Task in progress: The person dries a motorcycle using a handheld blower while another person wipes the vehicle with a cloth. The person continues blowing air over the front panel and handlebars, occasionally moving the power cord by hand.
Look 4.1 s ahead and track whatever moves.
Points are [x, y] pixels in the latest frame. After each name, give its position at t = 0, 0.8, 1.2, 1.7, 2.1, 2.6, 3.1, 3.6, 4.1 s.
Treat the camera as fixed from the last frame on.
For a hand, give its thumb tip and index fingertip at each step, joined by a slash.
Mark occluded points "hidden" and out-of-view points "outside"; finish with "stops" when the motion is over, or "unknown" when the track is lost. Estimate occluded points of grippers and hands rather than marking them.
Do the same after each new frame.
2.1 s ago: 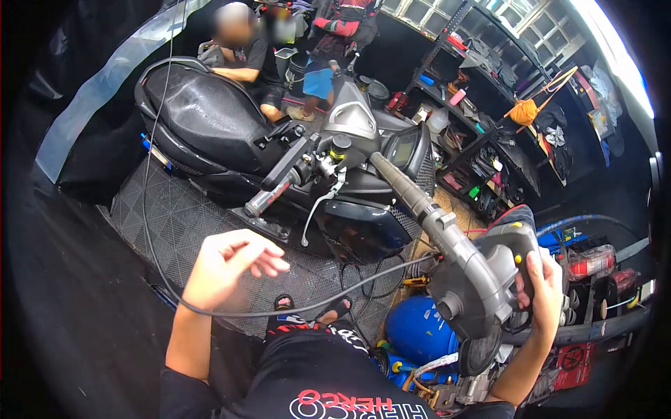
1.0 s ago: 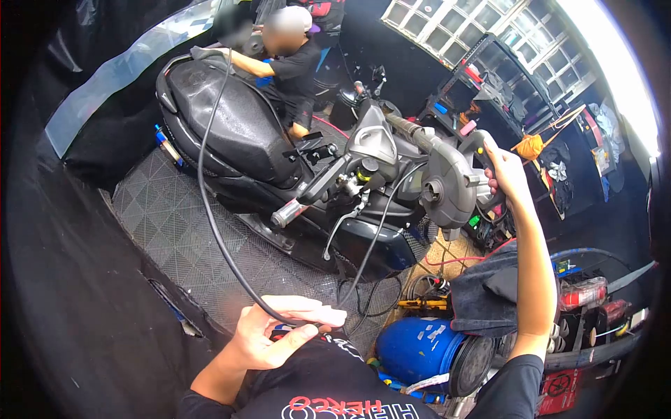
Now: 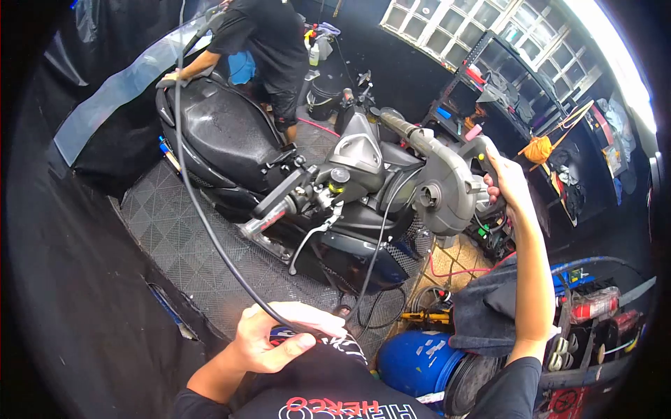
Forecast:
gray handheld blower: [447, 178] [453, 145] [445, 133] [447, 134] [457, 146] [502, 163] [488, 151] [484, 149] [480, 159]
black power cord: [262, 306] [397, 272] [392, 232] [378, 219] [380, 221] [339, 222] [290, 231] stops
left hand: [314, 339]/[322, 317] [440, 260]/[421, 259] [441, 283]/[474, 269] [426, 271]/[467, 260] [434, 279]/[473, 268] [425, 299]/[469, 289] [397, 305]/[445, 291] [388, 300]/[436, 281] [391, 290]/[429, 283]
right hand: [488, 148]/[484, 163] [493, 126]/[482, 138] [483, 110]/[473, 122] [485, 107]/[479, 120] [494, 120]/[489, 133] [521, 118]/[520, 134] [486, 96]/[499, 114] [478, 93]/[492, 116] [470, 95]/[498, 119]

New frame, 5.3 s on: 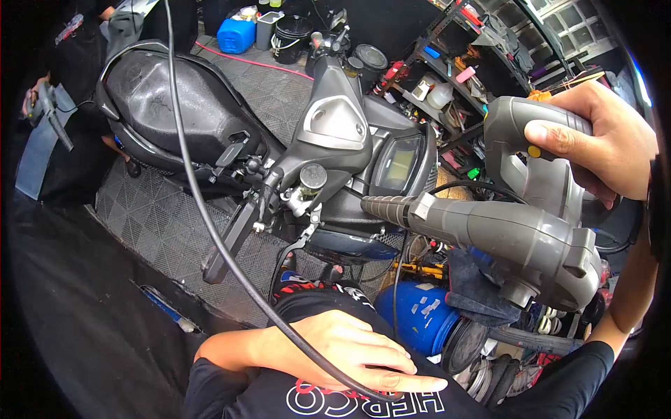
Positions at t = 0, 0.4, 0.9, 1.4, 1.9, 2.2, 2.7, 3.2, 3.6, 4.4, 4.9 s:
gray handheld blower: [514, 228] [517, 236] [515, 252] [500, 261] [494, 251] [486, 246] [517, 215] [552, 190] [586, 208] [575, 194] [558, 218]
black power cord: [267, 312] [240, 324] [250, 328] [266, 326] [278, 323] [261, 327] [301, 307] [273, 322] [289, 313] [419, 321] [506, 281]
left hand: [385, 377]/[443, 379] [388, 377]/[445, 382] [392, 375]/[434, 382] [396, 375]/[433, 381] [392, 377]/[438, 373] [398, 377]/[451, 381] [393, 367]/[436, 364] [390, 374]/[432, 373] [399, 361]/[437, 350] [469, 314]/[475, 307] [510, 267]/[495, 251]
right hand: [527, 135]/[542, 148] [525, 139]/[538, 147] [532, 160]/[542, 158] [530, 163]/[539, 154] [552, 274]/[537, 193] [535, 190]/[544, 174] [538, 180]/[546, 163] [553, 175]/[556, 161] [572, 184]/[571, 172] [576, 200]/[575, 194] [569, 195]/[564, 187]

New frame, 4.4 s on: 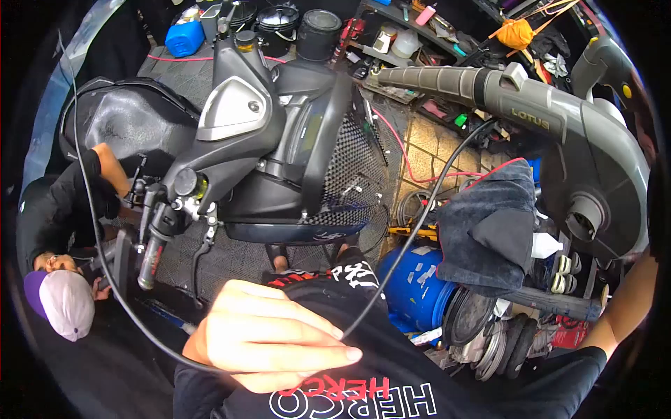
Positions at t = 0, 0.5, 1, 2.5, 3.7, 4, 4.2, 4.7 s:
gray handheld blower: [571, 131] [553, 166] [529, 193] [496, 83] [470, 38] [447, 35] [416, 33] [409, 15]
black power cord: [199, 366] [431, 300] [248, 291] outside outside outside outside outside
left hand: [319, 364]/[345, 350] [424, 286]/[402, 251] [125, 278]/[164, 256] unknown
right hand: [574, 140]/[572, 130] [565, 132]/[556, 122] [543, 161]/[541, 161] [510, 71]/[497, 61] [475, 36]/[463, 27] [451, 26]/[438, 19] [430, 24]/[418, 17] [408, 2]/outside

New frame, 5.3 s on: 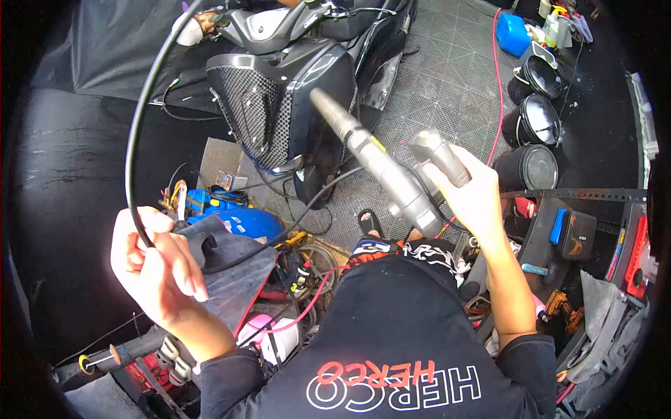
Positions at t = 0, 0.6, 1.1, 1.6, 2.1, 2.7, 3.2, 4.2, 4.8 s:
gray handheld blower: [401, 183] [371, 191] [348, 212] [342, 205] [321, 189] [294, 158] [234, 173] [256, 177] [322, 200]
black power cord: [142, 230] [155, 240] [150, 238] [140, 240] [147, 234] [197, 273] [176, 256] [172, 258] [187, 246]
left hand: [146, 243]/[156, 215] [152, 250]/[162, 243] [147, 246]/[158, 240] [136, 252]/[149, 245] [140, 251]/[155, 258] [209, 295]/[187, 261] [189, 280]/[174, 239] [184, 275]/[164, 238] [197, 270]/[183, 228]
right hand: [430, 171]/[441, 148] [407, 186]/[421, 160] [379, 206]/[398, 177] [375, 202]/[398, 171] [355, 186]/[372, 157] [306, 133]/[326, 115] [231, 154]/[247, 141] [255, 180]/[269, 157] [343, 213]/[358, 189]

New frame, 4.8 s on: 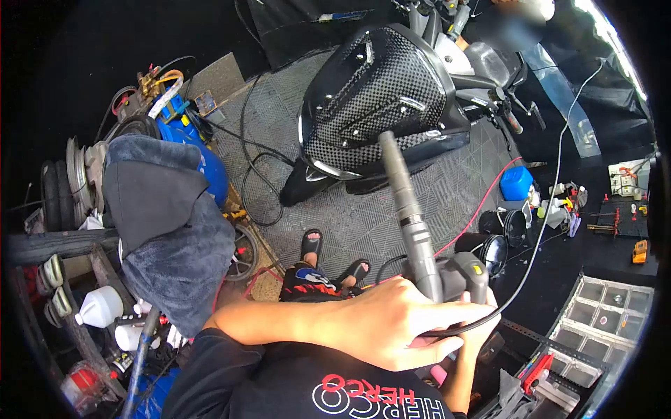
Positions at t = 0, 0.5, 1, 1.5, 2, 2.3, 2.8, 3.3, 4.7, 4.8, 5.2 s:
gray handheld blower: [428, 267] [425, 295] [437, 302] [448, 286] [434, 295] [434, 290] [447, 284] [440, 284] [481, 268] [487, 268] [486, 277]
left hand: [450, 346]/[489, 303] [473, 345]/[486, 329] [483, 336]/[480, 335] [475, 335]/[472, 334] [471, 333]/[469, 330] [473, 332]/[471, 331] [468, 332]/[468, 330] [468, 332]/[471, 324] [471, 336]/[480, 322] [473, 337]/[484, 321] [468, 336]/[478, 321]
right hand: [459, 296]/[472, 283] [451, 301]/[459, 290] [456, 301]/[460, 294] [465, 288]/[465, 281] [449, 292]/[450, 284] [451, 290]/[450, 283] [463, 287]/[463, 285] [457, 288]/[455, 284] [499, 267]/[491, 275] [506, 265]/[499, 274] [506, 270]/[499, 279]

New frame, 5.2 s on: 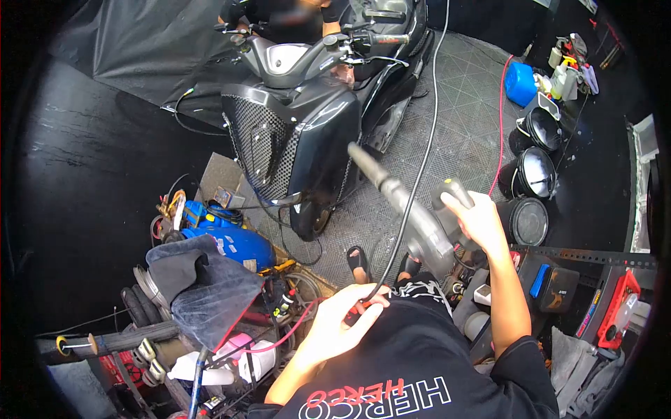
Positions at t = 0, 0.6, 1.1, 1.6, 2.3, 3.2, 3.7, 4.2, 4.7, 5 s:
gray handheld blower: [421, 222] [433, 267] [438, 254] [429, 259] [399, 244] [382, 247] [383, 240] [383, 233] [368, 237] [388, 229]
black power cord: [380, 285] [406, 268] [397, 264] [403, 264] [396, 278] [389, 292] [382, 290] [368, 285] stops
left hand: [374, 309]/[379, 287] [406, 293]/[407, 282] [402, 286]/[402, 274] [405, 289]/[405, 276] [399, 295]/[403, 281] [391, 315]/[396, 295] [381, 313]/[387, 288] [368, 308]/[369, 281] [364, 308]/[366, 282] [362, 305]/[362, 279]
right hand: [445, 199]/[456, 213] [432, 255]/[450, 246] [442, 239]/[458, 235] [430, 246]/[450, 246] [422, 245]/[431, 237] [404, 250]/[413, 247] [411, 228]/[411, 230] [411, 223]/[412, 226] [398, 230]/[401, 233] [415, 218]/[417, 216]

